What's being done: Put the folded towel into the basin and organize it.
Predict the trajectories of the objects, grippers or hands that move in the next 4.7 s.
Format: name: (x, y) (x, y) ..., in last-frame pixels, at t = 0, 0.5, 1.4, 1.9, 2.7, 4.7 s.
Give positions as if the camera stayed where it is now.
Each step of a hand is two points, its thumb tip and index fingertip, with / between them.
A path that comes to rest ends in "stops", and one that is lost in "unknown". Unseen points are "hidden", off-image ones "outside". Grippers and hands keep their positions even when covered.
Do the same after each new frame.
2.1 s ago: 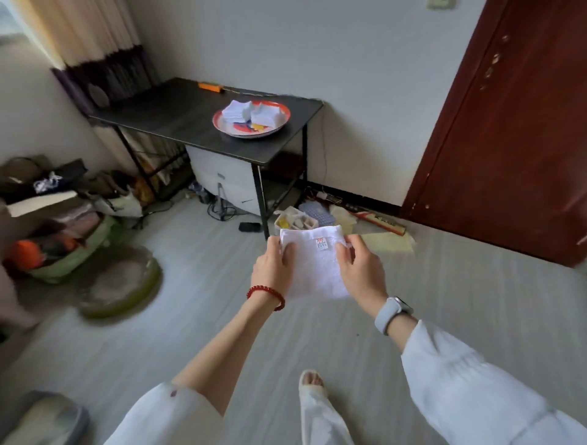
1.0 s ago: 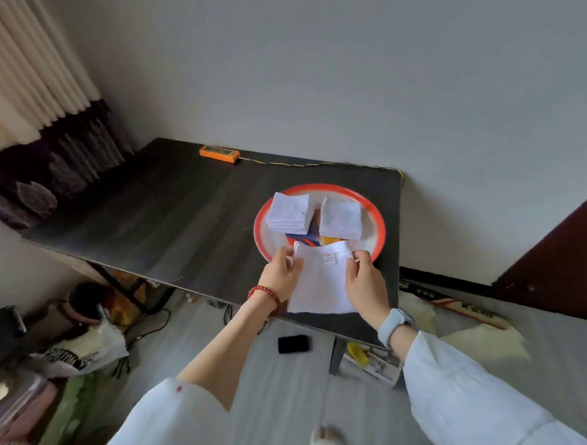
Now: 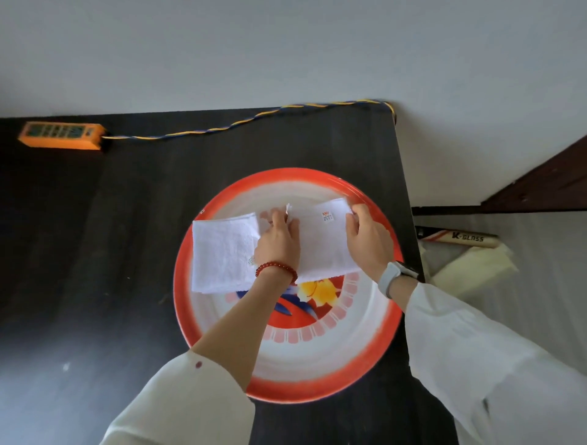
folded white towel with label: (322, 239) (322, 241) (320, 241) (322, 240) (310, 242) (309, 242)
stack of folded white towels: (226, 253) (226, 253) (226, 253) (234, 253) stops
left hand: (291, 216)/(285, 213) (289, 220)/(279, 222) (317, 239)/(302, 207) (196, 237)/(194, 240) (207, 237)/(199, 234) (237, 202)/(238, 223)
right hand: (350, 211)/(349, 214) (347, 214)/(351, 212) (329, 235)/(339, 222) (346, 220)/(353, 196) (346, 226)/(331, 238) (249, 291)/(250, 294)

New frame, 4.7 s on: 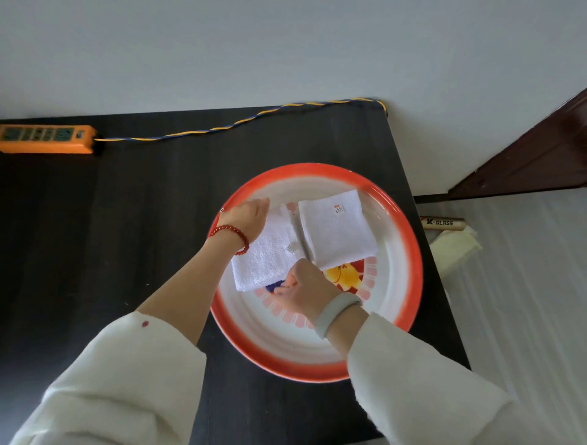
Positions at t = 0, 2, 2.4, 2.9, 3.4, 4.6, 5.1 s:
folded white towel with label: (337, 229) (334, 214) stops
stack of folded white towels: (265, 248) (267, 228) stops
left hand: (263, 197)/(261, 218) (260, 235)/(264, 255) (244, 234)/(229, 228) (239, 205)/(239, 215) (242, 213)/(232, 213) (235, 216)/(220, 203) (293, 220)/(287, 196)
right hand: (286, 281)/(281, 285) (351, 221)/(333, 226) (363, 200)/(355, 205) (355, 185)/(345, 199) (359, 188)/(356, 191) (354, 189)/(352, 179) (313, 216)/(321, 184)

